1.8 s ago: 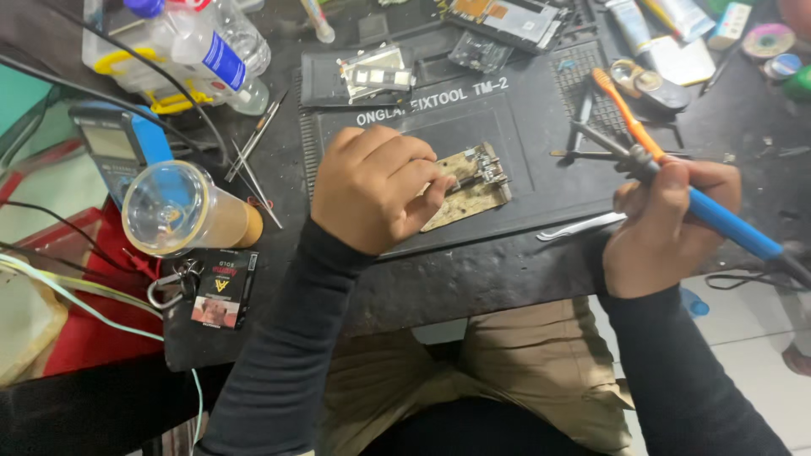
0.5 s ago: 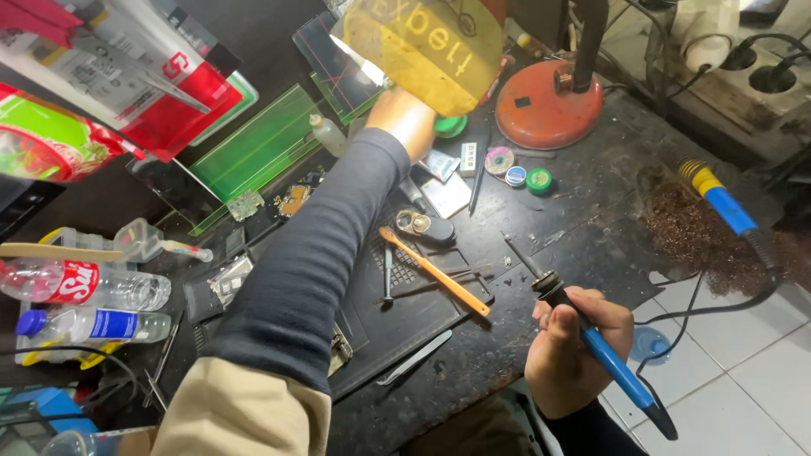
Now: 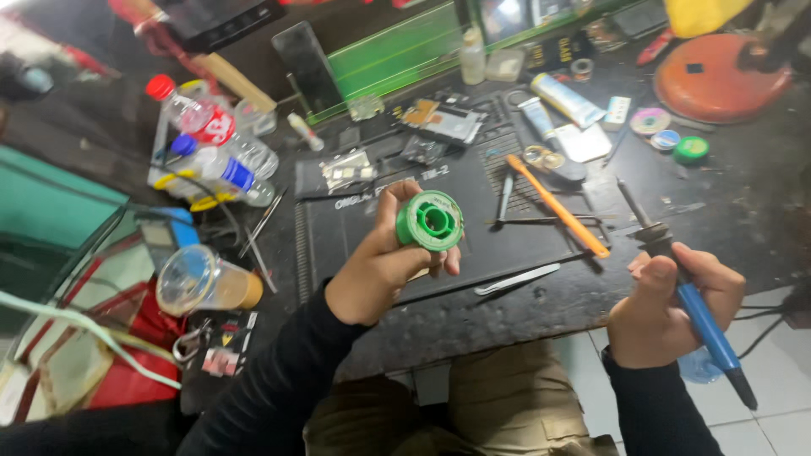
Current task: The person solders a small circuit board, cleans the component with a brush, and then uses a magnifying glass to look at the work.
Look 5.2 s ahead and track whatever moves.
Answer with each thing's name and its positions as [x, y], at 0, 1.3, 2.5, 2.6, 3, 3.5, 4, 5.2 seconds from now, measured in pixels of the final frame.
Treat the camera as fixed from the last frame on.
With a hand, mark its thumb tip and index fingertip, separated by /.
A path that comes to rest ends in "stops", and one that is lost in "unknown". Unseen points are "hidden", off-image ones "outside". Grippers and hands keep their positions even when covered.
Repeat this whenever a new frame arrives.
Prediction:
blue-handled soldering iron: [687, 294] [481, 338] [525, 363] [530, 368] [519, 367] [511, 364] [513, 364] [556, 331]
green solder wire spool: [431, 222] [377, 356] [393, 342] [392, 339] [392, 333] [390, 333] [321, 313] [335, 238]
left hand: [434, 265]/[426, 212] [388, 368]/[391, 346] [417, 346]/[393, 331] [417, 344]/[392, 328] [410, 335]/[390, 324] [409, 333]/[389, 322] [353, 316]/[322, 299] [371, 247]/[338, 206]
right hand: [665, 271]/[673, 266] [430, 366]/[447, 337] [496, 360]/[501, 337] [502, 363]/[510, 340] [495, 367]/[499, 339] [483, 365]/[493, 342] [495, 367]/[485, 332] [533, 314]/[551, 313]

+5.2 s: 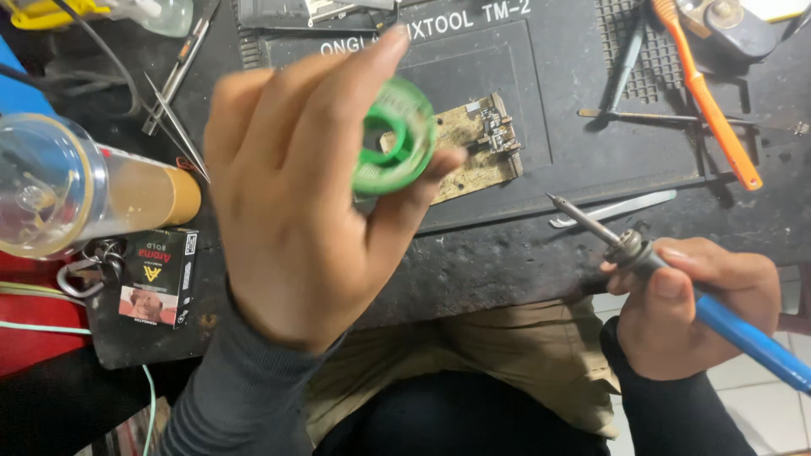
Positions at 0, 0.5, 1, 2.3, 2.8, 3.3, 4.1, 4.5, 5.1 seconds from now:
blue-handled soldering iron: [694, 301] [678, 321] [664, 313] [656, 140] [662, 143] [657, 140] [654, 145] stops
metal clamp holder with small circuit board: [466, 148] [466, 148] [466, 148] [441, 156] stops
left hand: [464, 164]/[398, 53] outside outside [402, 153]/[404, 155] [398, 153]/[405, 154] [402, 152]/[406, 153] stops
right hand: [669, 276]/[673, 267] [637, 307]/[653, 287] [615, 301]/[647, 279] [639, 146]/[638, 137] [649, 149]/[647, 138] [641, 142]/[643, 133] [639, 148]/[641, 137] stops

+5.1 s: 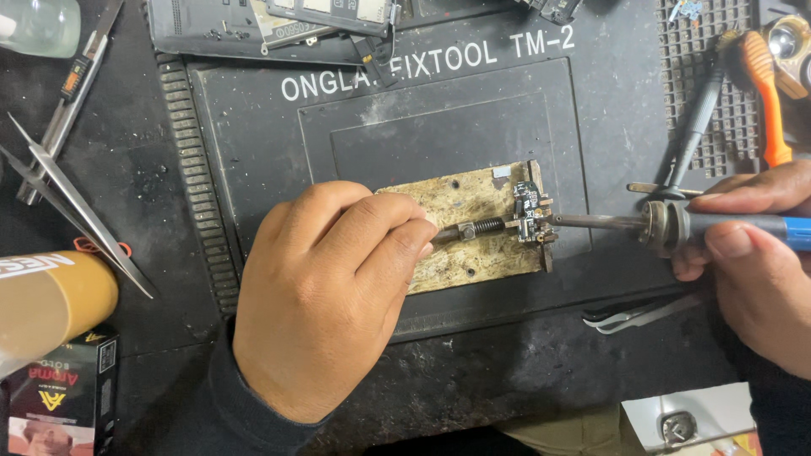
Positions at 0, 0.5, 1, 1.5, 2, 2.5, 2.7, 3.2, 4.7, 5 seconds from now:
right hand: [730, 237]/[711, 211] [727, 236]/[713, 205] [729, 235]/[716, 207] [734, 235]/[714, 206] [748, 228]/[722, 210] [731, 235]/[715, 205] [730, 232]/[708, 204] [738, 234]/[715, 208] stops

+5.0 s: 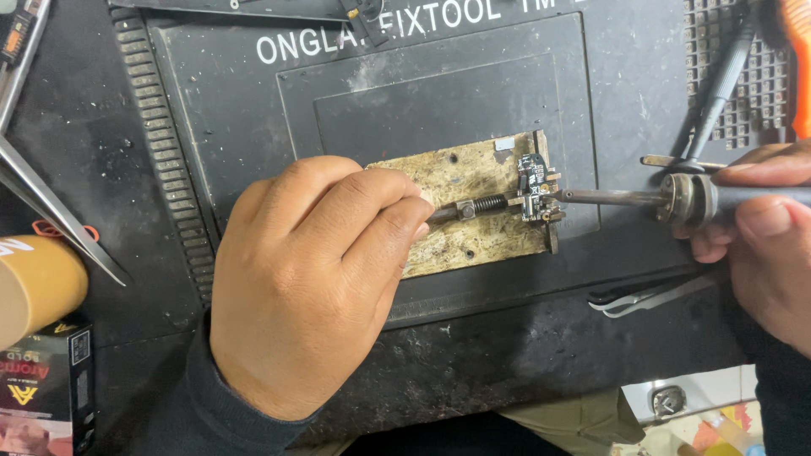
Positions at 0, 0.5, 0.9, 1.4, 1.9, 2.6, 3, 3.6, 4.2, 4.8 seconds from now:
blue-handled soldering iron: [764, 204] [771, 204] [766, 201] [767, 200] [777, 207] [772, 214] [770, 214] [773, 216] [796, 186] [792, 193]
left hand: [409, 201]/[414, 220] [414, 206]/[416, 215] [404, 202]/[416, 219] [409, 202]/[417, 217] [409, 201]/[417, 215] [411, 202]/[412, 219] [406, 203]/[413, 217] [408, 204]/[411, 216] [393, 206]/[409, 227] [407, 214]/[415, 230]
right hand: [764, 209]/[734, 182] [768, 207]/[737, 184] [757, 206]/[729, 181] [758, 207]/[731, 181] [779, 205]/[738, 186] [771, 214]/[740, 194] [768, 219]/[744, 195] [762, 222]/[739, 195] outside/[777, 179] [805, 203]/[757, 181]

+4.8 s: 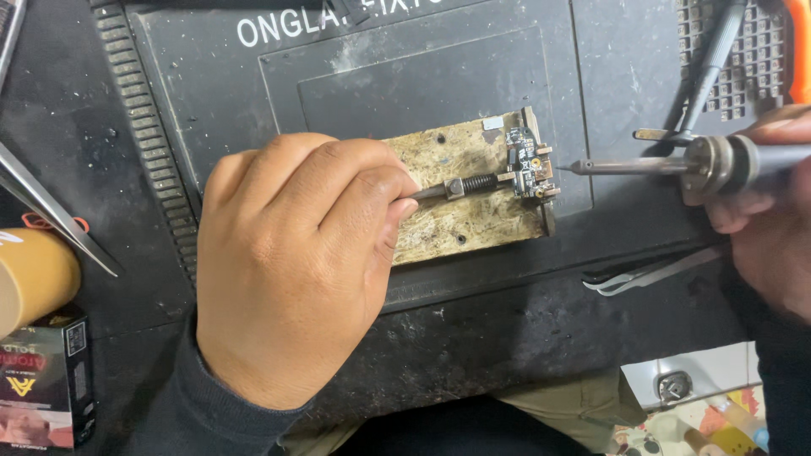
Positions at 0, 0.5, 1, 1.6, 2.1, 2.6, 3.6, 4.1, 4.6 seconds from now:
blue-handled soldering iron: [788, 165] [761, 179] [760, 181] [759, 182] [763, 180] [761, 180] [786, 134] [789, 157] [761, 185]
right hand: [802, 175]/[753, 155] [767, 184]/[725, 157] [766, 190]/[727, 158] [756, 188]/[722, 161] [762, 193]/[728, 162] [759, 192]/[728, 160] [746, 173]/[743, 193] [741, 214]/[720, 192] [759, 202]/[737, 167]

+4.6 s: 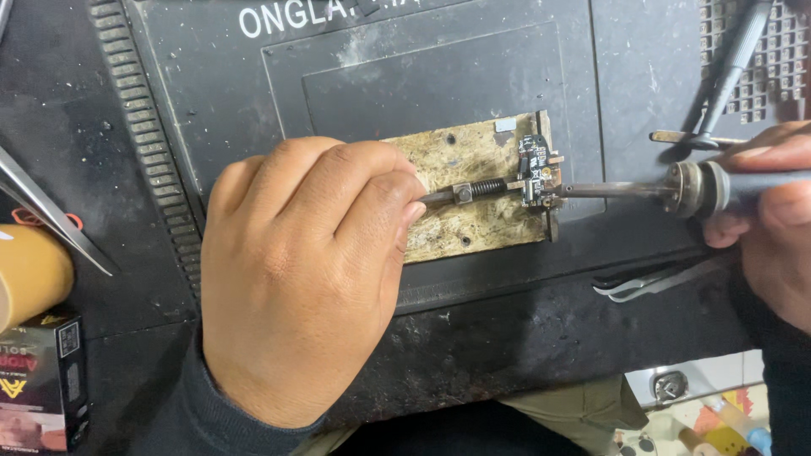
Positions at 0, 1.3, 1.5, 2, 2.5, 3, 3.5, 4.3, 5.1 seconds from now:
blue-handled soldering iron: [776, 189] [795, 166] [787, 130] [808, 129] [782, 190] [772, 194] [773, 194] [779, 184] [778, 187]
left hand: [389, 197]/[400, 214] [392, 201]/[400, 219] [392, 203]/[398, 217] [404, 188]/[399, 199] [402, 202]/[405, 216] stops
right hand: [773, 207]/[750, 170] [802, 169]/[759, 190] outside/[808, 202] outside/[794, 219] [789, 192]/[753, 164] [771, 200]/[747, 171] [773, 203]/[747, 177] [786, 196]/[746, 165] [794, 192]/[745, 164]

